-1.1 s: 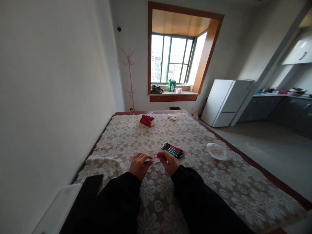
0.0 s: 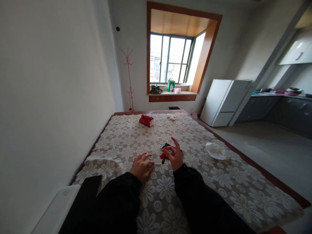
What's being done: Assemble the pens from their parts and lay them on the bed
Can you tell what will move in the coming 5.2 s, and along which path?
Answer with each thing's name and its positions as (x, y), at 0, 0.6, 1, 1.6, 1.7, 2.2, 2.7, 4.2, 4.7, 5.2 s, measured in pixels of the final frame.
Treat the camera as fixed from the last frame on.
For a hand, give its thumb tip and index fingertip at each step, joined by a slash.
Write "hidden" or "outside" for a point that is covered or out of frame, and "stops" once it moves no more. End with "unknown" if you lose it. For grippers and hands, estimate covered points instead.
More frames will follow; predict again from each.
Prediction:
red pen: (164, 156) (164, 156) (161, 157) (157, 161) (157, 160) (155, 162) (157, 161) (163, 155) (161, 156) (160, 156)
left hand: (151, 167)/(155, 164) (148, 159)/(150, 159) (149, 159)/(151, 158) (153, 164)/(154, 161) (152, 164)/(155, 161) (151, 163)/(153, 163) (149, 162)/(151, 162) (143, 162)/(147, 159) (146, 165)/(149, 163) (147, 164)/(149, 163)
right hand: (166, 150)/(170, 140) (163, 152)/(164, 147) (160, 157)/(158, 152) (156, 162)/(154, 160) (157, 161)/(154, 160) (155, 162)/(154, 163) (156, 161)/(156, 162) (163, 152)/(161, 154) (161, 154)/(159, 155) (161, 154)/(159, 155)

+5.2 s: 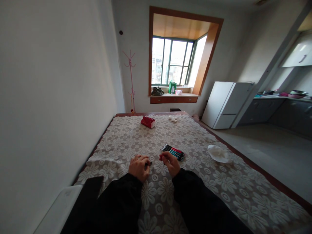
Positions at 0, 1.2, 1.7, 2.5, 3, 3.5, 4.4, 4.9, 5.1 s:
red pen: (162, 158) (162, 158) (162, 160) (162, 161) (161, 161) (158, 164) (162, 159) stops
left hand: (148, 167)/(151, 165) (149, 166)/(151, 165) (147, 159)/(149, 158) (147, 160)/(150, 158) (149, 163)/(153, 159) (152, 164)/(155, 160) (148, 161)/(150, 158) stops
right hand: (163, 156)/(161, 157) (162, 157)/(161, 158) (160, 160)/(158, 159) (160, 161)/(157, 160) (160, 162)/(158, 161) (157, 165)/(155, 165) (161, 159)/(158, 158) (161, 160)/(158, 160) (160, 161)/(157, 160)

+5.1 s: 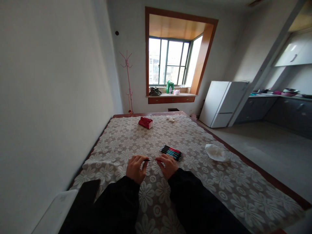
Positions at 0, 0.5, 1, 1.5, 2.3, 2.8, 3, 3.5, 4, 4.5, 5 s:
red pen: (159, 160) (155, 164) (154, 164) (155, 163) (154, 163) (154, 162) (154, 159) (155, 157) stops
left hand: (147, 162)/(149, 159) (151, 166)/(152, 163) (151, 166)/(152, 163) (150, 164)/(151, 163) (150, 164)/(151, 163) (149, 163)/(150, 162) (148, 161)/(148, 159) (144, 157)/(145, 165) (146, 160)/(146, 159) (144, 158)/(145, 165) (146, 159)/(145, 162)
right hand: (158, 161)/(155, 160) (156, 167)/(156, 165) (155, 166)/(154, 163) (154, 165)/(155, 162) (155, 164)/(157, 164) (156, 164)/(157, 165) (158, 161)/(159, 159) (164, 156)/(162, 156) (165, 153)/(168, 162) (166, 151)/(166, 159) (165, 153)/(163, 153)

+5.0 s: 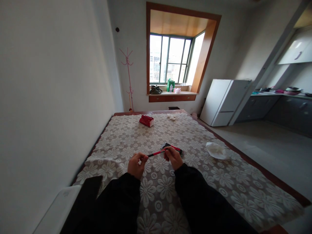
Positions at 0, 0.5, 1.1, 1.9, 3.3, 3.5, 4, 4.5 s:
red pen: (156, 153) (156, 155) (157, 156) (180, 141) (175, 146) stops
left hand: (147, 157)/(146, 160) (144, 156)/(144, 161) (148, 158)/(147, 162) (149, 164)/(149, 156) stops
right hand: (166, 151)/(164, 151) (166, 151)/(166, 159) (170, 150)/(164, 153) (183, 144)/(183, 144) (181, 148)/(180, 146) (183, 149)/(183, 147) (183, 150)/(183, 151) (182, 150)/(181, 150)

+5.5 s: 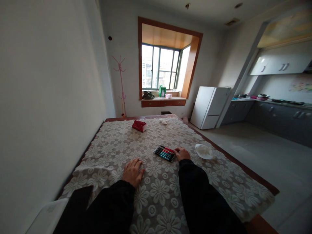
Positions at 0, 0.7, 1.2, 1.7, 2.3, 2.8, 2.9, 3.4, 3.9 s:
bunch of pens: (164, 153) (164, 153) (164, 153) (164, 153) (158, 149) (149, 157) (143, 161) (121, 149) (114, 157)
right hand: (175, 151)/(174, 151) (176, 152)/(172, 151) (174, 153)/(172, 152) (167, 153)/(169, 146) (162, 155)/(160, 151) (143, 163)/(142, 160) (142, 168)/(138, 161) (141, 165)/(142, 154) (141, 166)/(141, 156)

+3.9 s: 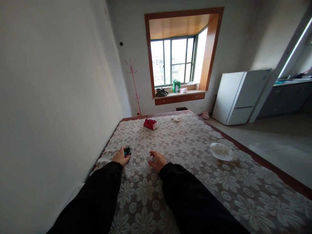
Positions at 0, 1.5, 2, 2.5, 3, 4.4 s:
teal pen: hidden hidden (126, 156) (146, 156) (149, 161) (150, 162)
left hand: (130, 155)/(126, 149) (127, 155)/(127, 154) (128, 157)/(127, 156) (147, 154)/(144, 154) (146, 163)/(146, 161) (147, 163)/(147, 165)
right hand: (150, 162)/(149, 153) (149, 162)/(148, 160) (149, 162)/(148, 159) (151, 159)/(150, 156) (153, 161)/(152, 162) (152, 164)/(152, 162)

